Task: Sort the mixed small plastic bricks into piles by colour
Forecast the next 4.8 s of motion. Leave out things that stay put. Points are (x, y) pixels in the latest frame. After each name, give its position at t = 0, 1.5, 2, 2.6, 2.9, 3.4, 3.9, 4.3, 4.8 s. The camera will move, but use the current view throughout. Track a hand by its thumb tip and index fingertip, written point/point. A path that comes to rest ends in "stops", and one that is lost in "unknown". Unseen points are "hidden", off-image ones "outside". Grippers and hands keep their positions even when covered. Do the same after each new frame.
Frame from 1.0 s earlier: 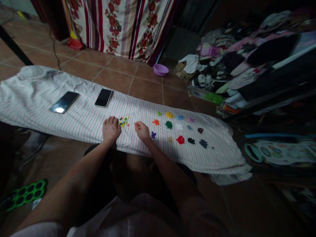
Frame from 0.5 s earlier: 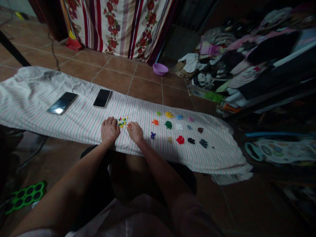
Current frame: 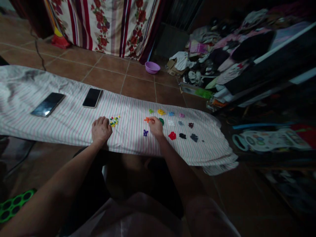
small red brick: (112, 118) (112, 118) (112, 118) (112, 118) (112, 118) (113, 117) (117, 118) (132, 125) (177, 140)
right hand: (151, 122)/(148, 120) (153, 122)/(149, 119) (151, 123)/(148, 119) (150, 120)/(148, 115) (129, 120)/(125, 118) (114, 117)/(112, 118) (117, 119)/(116, 119) (132, 126)/(131, 127) (179, 142)/(177, 139)

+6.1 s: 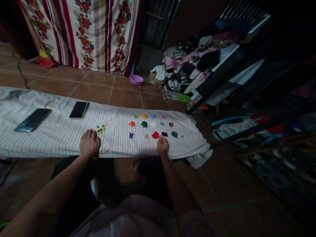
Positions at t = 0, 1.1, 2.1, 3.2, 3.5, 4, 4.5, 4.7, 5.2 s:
small tan brick: hidden (105, 130) (106, 131) (133, 132) (141, 132) (149, 137) stops
right hand: (161, 140)/(158, 136) (107, 133)/(104, 129) (106, 133)/(105, 132) unknown

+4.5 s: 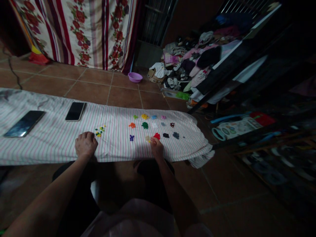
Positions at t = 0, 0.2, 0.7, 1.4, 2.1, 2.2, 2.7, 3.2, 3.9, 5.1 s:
small yellow brick: hidden hidden hidden (100, 135) (100, 135) (100, 135) (102, 138) (108, 141) (134, 142) (150, 142)
right hand: (153, 142)/(150, 138) (152, 142)/(151, 139) (151, 143)/(149, 141) (121, 141)/(118, 140) (100, 136)/(98, 135) (100, 136)/(98, 135) (102, 138)/(101, 138) (109, 144)/(106, 142) (132, 142)/(130, 143) (148, 143)/(148, 142)

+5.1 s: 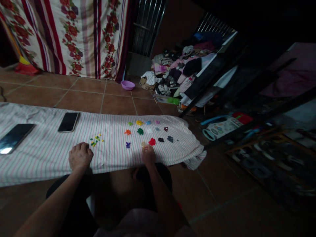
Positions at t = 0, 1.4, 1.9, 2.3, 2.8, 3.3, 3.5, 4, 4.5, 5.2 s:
small yellow brick: (145, 147) (141, 121) (143, 121) (142, 122) hidden hidden hidden hidden hidden hidden
small yellow brick: (103, 141) (103, 141) (103, 141) (103, 141) (103, 141) (102, 141) (102, 142) (103, 143) (112, 137) (140, 124)
right hand: (144, 149)/(144, 148) (142, 122)/(139, 120) (144, 122)/(141, 120) (143, 122)/(141, 120) (131, 131)/(127, 130) (102, 142)/(101, 139) (102, 143)/(101, 142) (103, 144)/(102, 144) (113, 138)/(111, 137) (140, 125)/(137, 123)

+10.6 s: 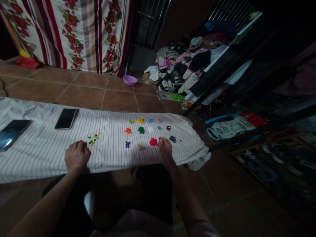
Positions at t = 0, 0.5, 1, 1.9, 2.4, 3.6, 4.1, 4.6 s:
small white brick: (160, 139) (157, 140) (155, 139) (152, 139) (152, 139) hidden hidden hidden
small lime green brick: hidden hidden hidden (97, 135) (102, 136) (132, 121) stops
right hand: (161, 140)/(159, 138) (159, 144)/(156, 140) (158, 143)/(154, 138) (98, 138)/(97, 136) (103, 138)/(101, 138) (133, 121)/(131, 120) stops

